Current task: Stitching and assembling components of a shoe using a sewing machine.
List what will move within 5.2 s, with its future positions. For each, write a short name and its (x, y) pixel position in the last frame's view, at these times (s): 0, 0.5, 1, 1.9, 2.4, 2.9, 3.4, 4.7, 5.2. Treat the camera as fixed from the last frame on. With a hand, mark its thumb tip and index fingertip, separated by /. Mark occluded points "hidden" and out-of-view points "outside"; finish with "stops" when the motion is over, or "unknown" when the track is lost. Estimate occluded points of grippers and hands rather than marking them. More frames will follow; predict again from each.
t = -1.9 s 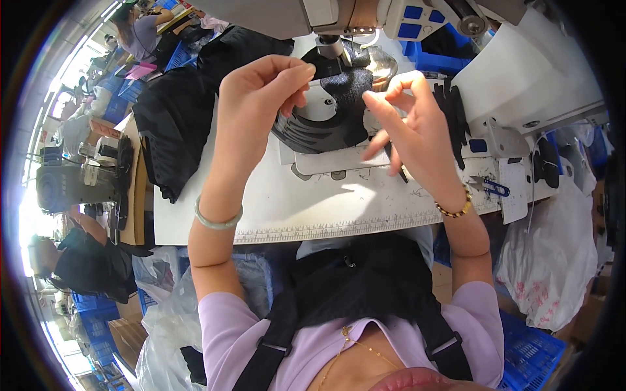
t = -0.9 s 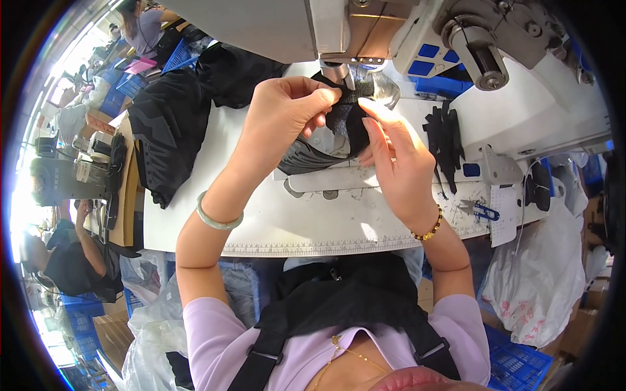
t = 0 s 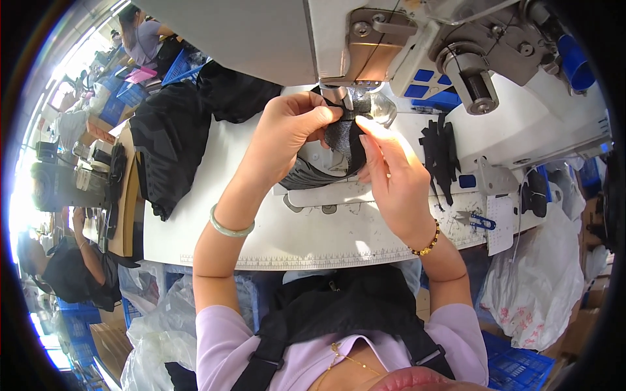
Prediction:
black shoe upper: (331, 154) (335, 154) (334, 161) (335, 168) (327, 167) (224, 183) (230, 193) (252, 207) (240, 209)
black webbing strip: (349, 114) (347, 116) (348, 110) (350, 109) (295, 137) (245, 168) (243, 202) (264, 240) (271, 233)
left hand: (334, 108)/(335, 116) (333, 108)/(334, 112) (331, 96)/(329, 109) (326, 98)/(332, 106) (324, 87)/(332, 99) (226, 170)/(226, 162) (226, 182)/(227, 169) (244, 212)/(226, 194) (253, 219)/(239, 202)
right hand: (365, 147)/(361, 124) (363, 147)/(363, 123) (365, 139)/(386, 131) (366, 140)/(389, 140) (378, 140)/(403, 138) (258, 174)/(246, 147) (261, 208)/(246, 205) (282, 237)/(273, 246) (271, 242)/(253, 200)

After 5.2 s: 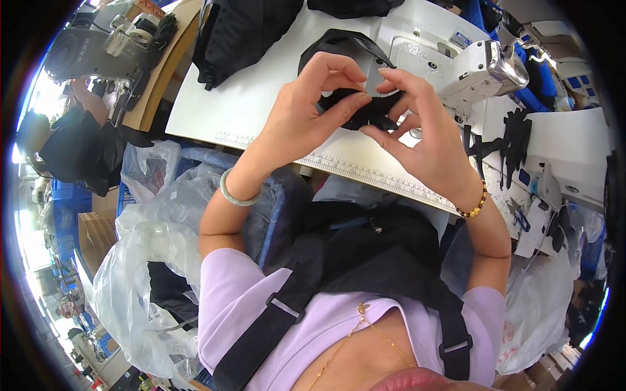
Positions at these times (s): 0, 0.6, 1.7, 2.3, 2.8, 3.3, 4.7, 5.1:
black shoe upper: (350, 83) (352, 96) (367, 94) (338, 78) (257, 83) (231, 29) hidden (256, 6)
black shoe upper: hidden hidden hidden hidden outside outside outside (467, 71)
black webbing strip: (379, 123) (366, 99) (389, 108) (385, 118) (270, 165) hidden hidden hidden
left hand: (359, 101)/(355, 75) (357, 124)/(370, 75) (370, 92)/(394, 49) (365, 126)/(381, 78) (216, 91)/(218, 79) (182, 37)/(188, 34) outside (479, 36)/(459, 50)
right hand: (372, 134)/(385, 77) (390, 107)/(382, 106) (401, 112)/(401, 102) (376, 127)/(392, 95) (301, 179)/(291, 170) (220, 105)/(223, 99) (431, 113)/(429, 71) (478, 94)/(470, 100)

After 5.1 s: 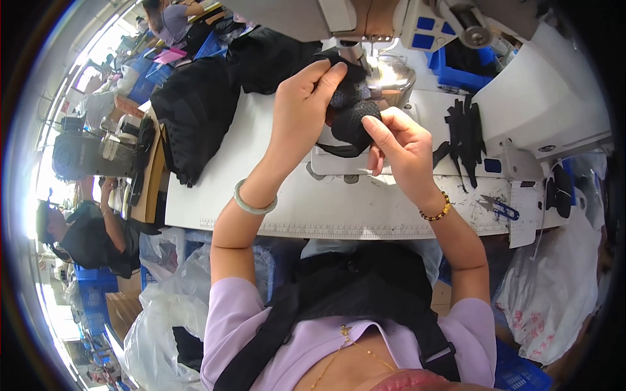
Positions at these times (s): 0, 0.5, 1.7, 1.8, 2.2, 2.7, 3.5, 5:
black webbing strip: hidden hidden (400, 186) (399, 184) (393, 185) (386, 173) (333, 84) (370, 85)
left hand: (344, 67)/(335, 92) (361, 55)/(362, 66) (391, 185)/(399, 170) (392, 187)/(398, 174) (388, 178)/(391, 168) (375, 167)/(377, 163) (318, 87)/(322, 87) (360, 83)/(352, 94)
right hand: (367, 124)/(367, 133) (377, 110)/(373, 116) (406, 189)/(405, 180) (404, 187)/(404, 178) (401, 180)/(401, 176) (382, 191)/(394, 163) (381, 116)/(400, 112) (381, 111)/(375, 90)

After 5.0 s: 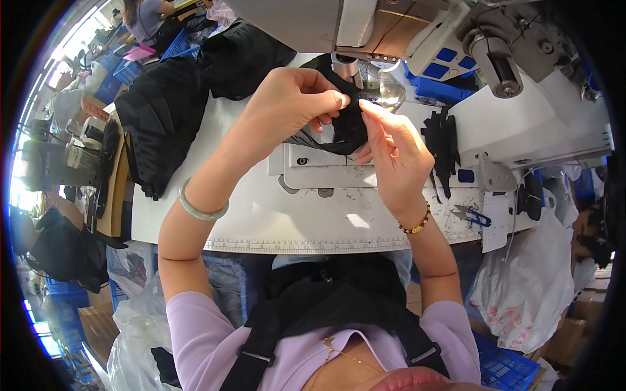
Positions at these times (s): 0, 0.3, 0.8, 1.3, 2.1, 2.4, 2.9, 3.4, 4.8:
black shoe upper: (337, 125) (337, 125) (344, 127) (339, 125) (342, 130) (349, 128) (350, 149) (348, 130) (204, 197)
black webbing strip: (356, 98) (357, 97) (359, 99) (357, 95) (355, 100) hidden hidden hidden (253, 181)
left hand: (348, 97)/(337, 108) (349, 98)/(339, 103) (346, 96)/(343, 97) (342, 84)/(343, 91) (336, 82)/(341, 91) (344, 71)/(350, 77) (307, 87)/(309, 83) (326, 66)/(338, 74) (232, 165)/(232, 128)
right hand: (365, 126)/(362, 105) (367, 124)/(364, 104) (365, 131)/(365, 110) (359, 128)/(368, 103) (357, 132)/(371, 111) (374, 117)/(397, 116) (352, 135)/(371, 128) (373, 121)/(392, 123) (272, 192)/(262, 186)

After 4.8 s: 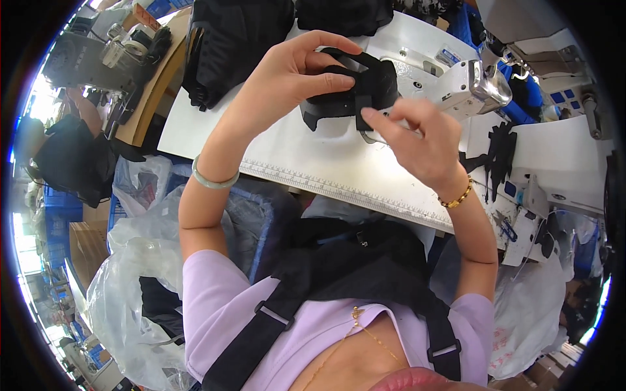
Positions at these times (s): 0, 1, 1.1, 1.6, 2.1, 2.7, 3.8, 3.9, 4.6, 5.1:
black shoe upper: (347, 96) (269, 109) (217, 77) (231, 36) (272, 20) stops
black shoe upper: (344, 14) (344, 14) (344, 14) (344, 14) outside outside (457, 94) stops
black webbing strip: (363, 110) (271, 181) (230, 162) hidden hidden hidden hidden hidden hidden hidden
left hand: (345, 86)/(356, 51) (231, 100)/(233, 89) (180, 99)/(183, 86) (187, 44)/(189, 44) (344, 1)/outside outside (439, 19)/(436, 35) (435, 73)/(428, 66) (442, 171)/(466, 165) (457, 177)/(461, 167)
right hand: (377, 128)/(376, 118) (299, 191)/(288, 186) (257, 174)/(248, 165) (226, 119)/(224, 110) (339, 154)/(329, 142) (389, 129)/(395, 100) (493, 125)/(486, 119) (493, 154)/(491, 151) (465, 184)/(462, 179) (464, 179)/(464, 173)

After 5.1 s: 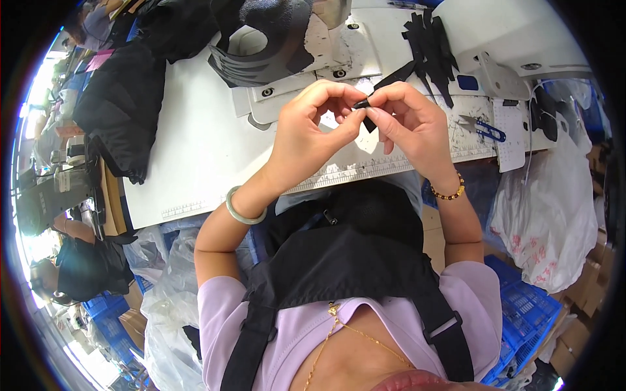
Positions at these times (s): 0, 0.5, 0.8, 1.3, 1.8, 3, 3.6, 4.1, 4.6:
black shoe upper: (272, 44) (272, 44) (272, 44) (272, 44) (272, 44) (281, 42) (284, 43) stops
black webbing strip: (365, 111) (360, 111) (352, 104) (335, 96) (258, 39) (294, 8) (298, 8) stops
left hand: (362, 115)/(361, 100) (352, 106)/(351, 96) (342, 105)/(341, 102) (316, 96)/(314, 94) (237, 34)/(243, 31) (269, 7)/(269, 16) (276, 1)/(278, 10) outside/(282, 1) outside/(275, 2)
right hand: (373, 112)/(372, 104) (365, 108)/(370, 96) (367, 106)/(368, 82) (353, 109)/(349, 83) (322, 47)/(348, 24) (319, 42)/(299, 4) (321, 42)/(304, 8) (314, 30)/(309, 6) (316, 25)/(340, 11)

